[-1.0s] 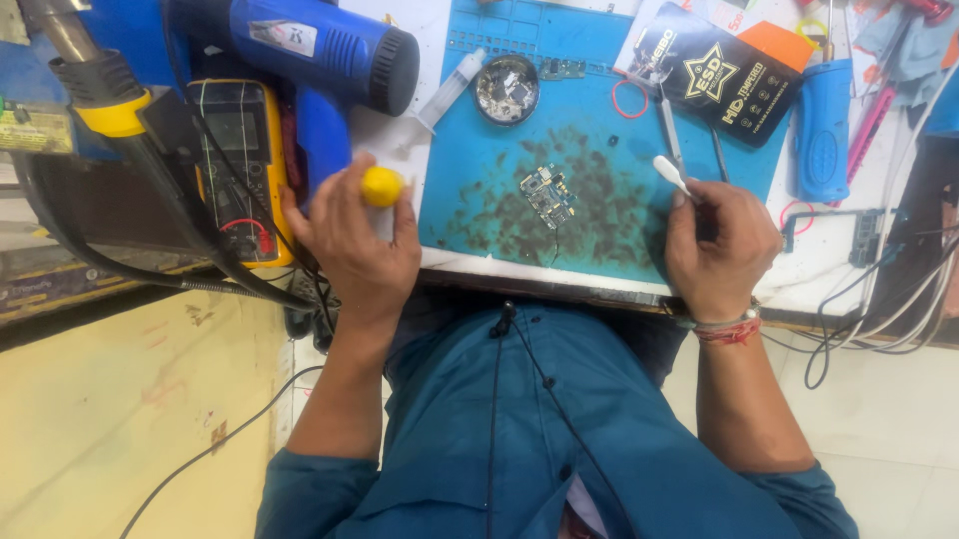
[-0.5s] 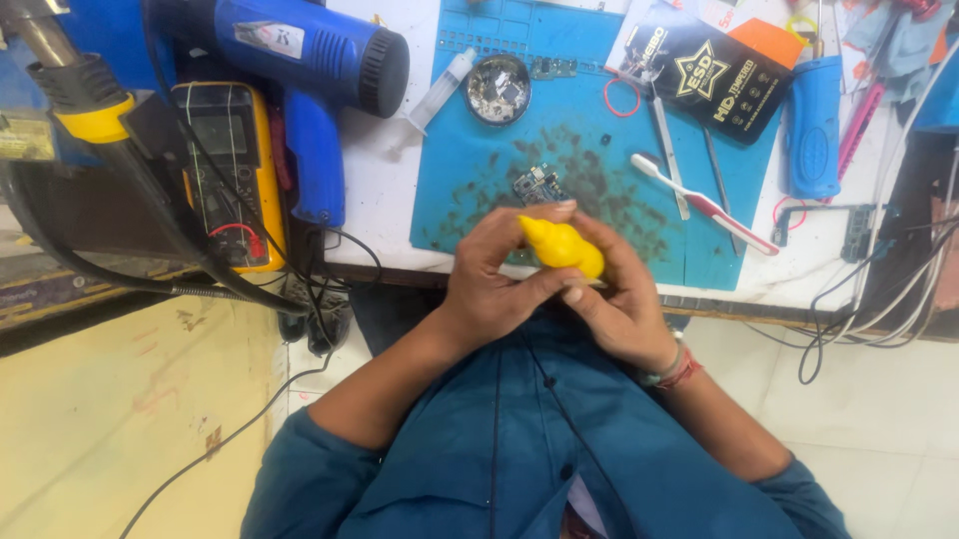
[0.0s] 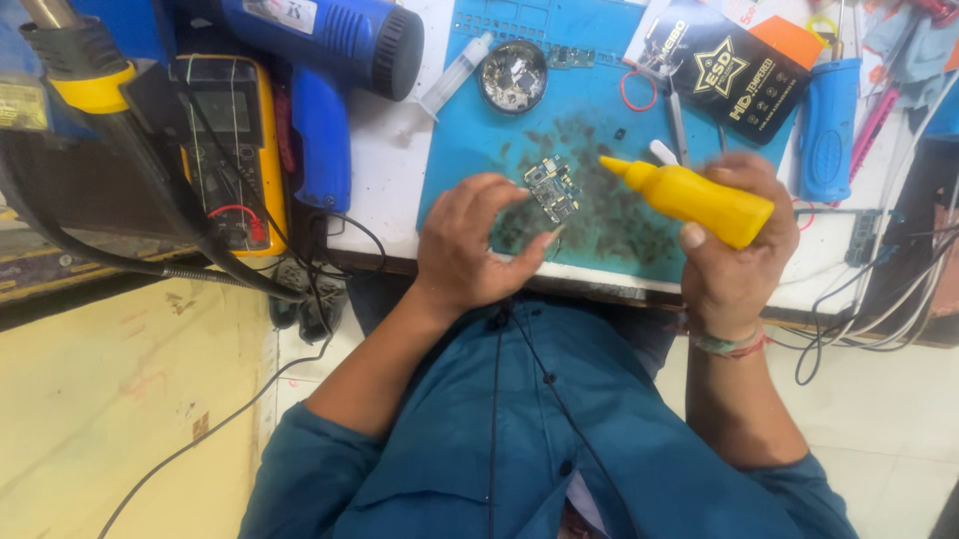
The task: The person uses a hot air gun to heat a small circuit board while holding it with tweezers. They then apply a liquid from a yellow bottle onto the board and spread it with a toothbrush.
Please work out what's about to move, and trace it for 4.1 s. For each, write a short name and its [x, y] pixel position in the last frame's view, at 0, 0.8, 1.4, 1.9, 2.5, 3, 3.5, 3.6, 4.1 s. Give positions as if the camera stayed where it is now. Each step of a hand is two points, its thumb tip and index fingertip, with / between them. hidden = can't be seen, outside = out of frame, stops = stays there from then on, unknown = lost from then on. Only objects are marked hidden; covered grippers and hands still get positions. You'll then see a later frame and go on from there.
yellow squeeze bottle: [695, 202] [631, 175] [624, 158] [611, 169] [646, 183] [651, 176] [629, 181] [622, 184] [618, 177]
right hand: [685, 229]/[714, 183] [600, 194]/[641, 150] [588, 179]/[632, 133] [575, 189]/[613, 137] [612, 204]/[653, 159] [615, 196]/[659, 156] [593, 202]/[635, 156] [586, 203]/[627, 158] [579, 198]/[620, 151]

